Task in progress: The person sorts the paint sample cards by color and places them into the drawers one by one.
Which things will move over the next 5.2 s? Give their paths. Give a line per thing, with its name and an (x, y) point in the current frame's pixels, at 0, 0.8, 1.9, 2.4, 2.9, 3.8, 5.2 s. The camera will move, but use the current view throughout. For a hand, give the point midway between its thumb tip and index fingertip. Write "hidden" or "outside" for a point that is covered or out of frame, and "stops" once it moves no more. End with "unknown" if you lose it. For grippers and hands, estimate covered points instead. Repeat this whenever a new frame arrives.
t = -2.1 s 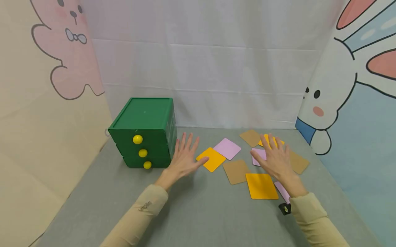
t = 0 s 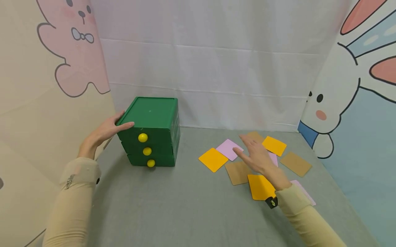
green drawer with yellow knob: (144, 135) (144, 135) (144, 135) (145, 134) (145, 135) (143, 138) (139, 146)
right hand: (236, 143) (178, 146) (140, 143) (138, 140) (138, 141) (135, 148) (130, 167)

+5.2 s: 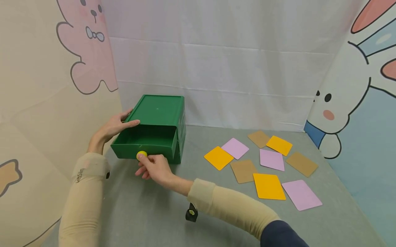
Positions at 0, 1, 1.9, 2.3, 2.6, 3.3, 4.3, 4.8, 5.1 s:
yellow paint sample card: (218, 158) (218, 158) (218, 158) (218, 158) (216, 157) (215, 157) (209, 158) (201, 151) (199, 145)
right hand: (136, 163) (133, 174) (198, 165) (215, 158) (215, 162) (215, 162) (210, 160) (202, 153) (201, 147)

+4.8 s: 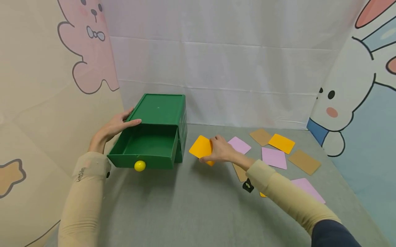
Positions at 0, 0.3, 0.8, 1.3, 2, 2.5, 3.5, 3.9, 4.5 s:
yellow paint sample card: (203, 150) (201, 144) (193, 137) (175, 134) (155, 138) (152, 140) (157, 148) stops
yellow paint sample card: (264, 194) (264, 194) (264, 194) (264, 194) (264, 194) (264, 194) (264, 194) (264, 194) (268, 184)
right hand: (204, 152) (203, 146) (194, 140) (177, 137) (157, 139) (154, 141) (211, 144) (254, 167) (265, 186)

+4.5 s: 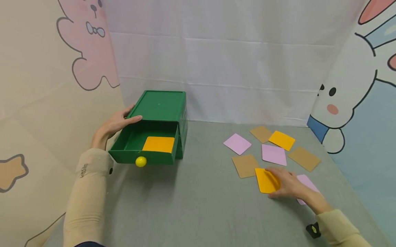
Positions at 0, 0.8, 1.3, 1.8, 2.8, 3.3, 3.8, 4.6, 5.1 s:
yellow paint sample card: (269, 181) (268, 181) (266, 177) (250, 162) (218, 142) (194, 135) (169, 130) (151, 136) (158, 145)
right hand: (265, 183) (264, 182) (261, 178) (247, 163) (213, 143) (189, 137) (165, 131) (146, 137) (176, 127)

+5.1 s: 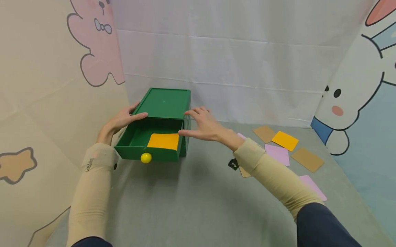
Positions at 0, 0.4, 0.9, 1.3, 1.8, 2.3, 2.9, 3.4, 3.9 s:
yellow paint sample card: (285, 141) (285, 141) (284, 140) (284, 140) (280, 143) (279, 142) (279, 144) (281, 146) (277, 140)
right hand: (182, 124) (249, 124) (285, 140) (283, 142) (281, 145) (278, 144) (279, 146) (281, 146) (276, 139)

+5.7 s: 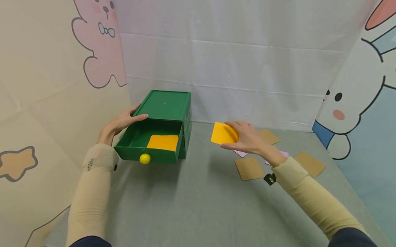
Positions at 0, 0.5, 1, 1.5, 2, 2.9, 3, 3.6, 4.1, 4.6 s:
yellow paint sample card: (225, 134) (207, 132) (192, 129) (171, 127) (155, 131) (160, 142) stops
right hand: (222, 135) (205, 132) (190, 130) (169, 127) (153, 131) (148, 163) (147, 175) (136, 172) (137, 164) (137, 162)

